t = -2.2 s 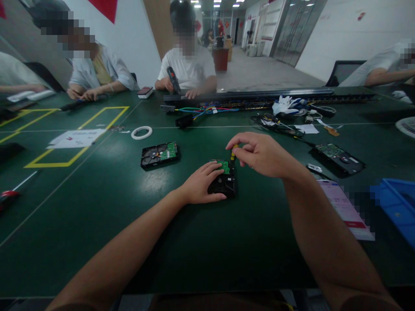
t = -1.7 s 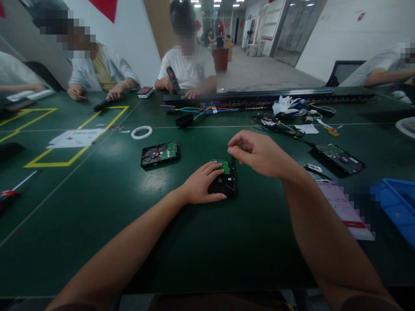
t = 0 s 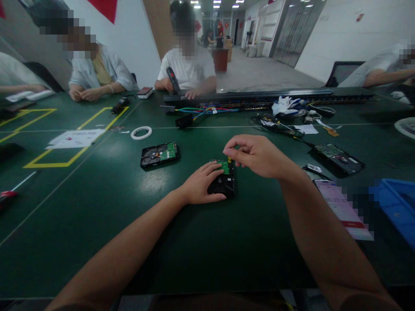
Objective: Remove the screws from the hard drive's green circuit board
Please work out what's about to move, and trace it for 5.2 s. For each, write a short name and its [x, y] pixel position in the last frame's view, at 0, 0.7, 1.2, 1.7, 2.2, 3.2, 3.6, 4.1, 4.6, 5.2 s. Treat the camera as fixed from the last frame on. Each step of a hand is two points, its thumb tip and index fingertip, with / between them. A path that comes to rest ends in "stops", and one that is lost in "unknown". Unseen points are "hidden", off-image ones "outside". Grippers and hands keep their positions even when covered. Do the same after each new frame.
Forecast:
right hand: [224, 152]/[226, 155] [229, 152]/[229, 151] [227, 149]/[228, 151] [231, 150]/[225, 150] [227, 149]/[227, 152] [234, 149]/[225, 149] [228, 152]/[230, 150] [229, 151]/[244, 150] [231, 150]/[234, 149] [234, 151]/[236, 150]

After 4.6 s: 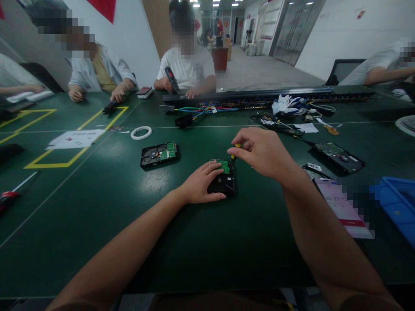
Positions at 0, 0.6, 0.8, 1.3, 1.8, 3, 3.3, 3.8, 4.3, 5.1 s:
right hand: [231, 149]/[234, 148] [233, 150]/[236, 149] [231, 151]/[239, 150] [233, 149]/[232, 149] [235, 149]/[233, 147] [239, 150]/[233, 149] [234, 152]/[240, 152] [240, 151]/[236, 149] [232, 150]/[236, 149] [242, 146]/[229, 149]

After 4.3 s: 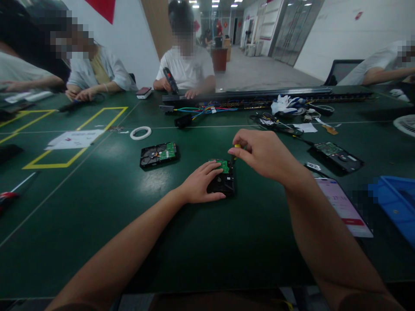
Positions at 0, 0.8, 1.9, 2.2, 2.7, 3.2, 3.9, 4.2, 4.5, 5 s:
right hand: [232, 150]/[235, 149] [241, 146]/[228, 149] [233, 150]/[236, 148] [231, 148]/[241, 149] [236, 148]/[235, 143] [240, 147]/[228, 146] [232, 148]/[240, 149] [238, 148]/[231, 146] [239, 147]/[228, 148] [232, 148]/[239, 149]

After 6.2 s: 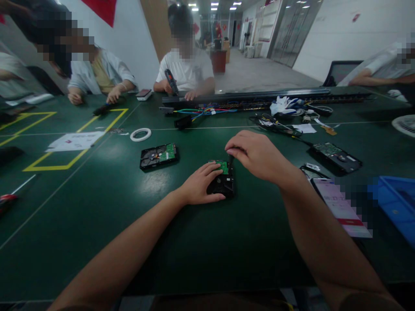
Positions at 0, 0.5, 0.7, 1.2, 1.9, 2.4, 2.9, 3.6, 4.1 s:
right hand: [230, 149]/[226, 153] [234, 150]/[226, 150] [236, 149]/[224, 148] [234, 148]/[225, 147] [230, 149]/[232, 147] [232, 149]/[233, 148] [234, 149]/[231, 144] [228, 150]/[238, 149] [232, 150]/[232, 148]

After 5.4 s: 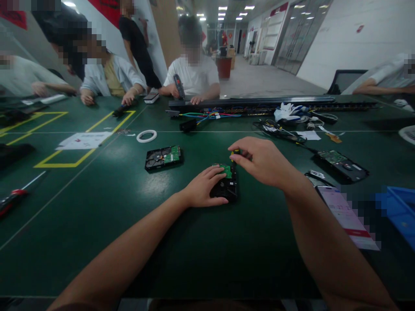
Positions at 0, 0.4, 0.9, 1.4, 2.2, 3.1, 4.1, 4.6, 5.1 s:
right hand: [233, 155]/[228, 153] [239, 152]/[233, 151] [238, 155]/[237, 157] [241, 154]/[232, 154] [240, 156]/[228, 148] [244, 155]/[229, 155] [234, 156]/[238, 157] [237, 155]/[237, 155] [237, 154]/[236, 154]

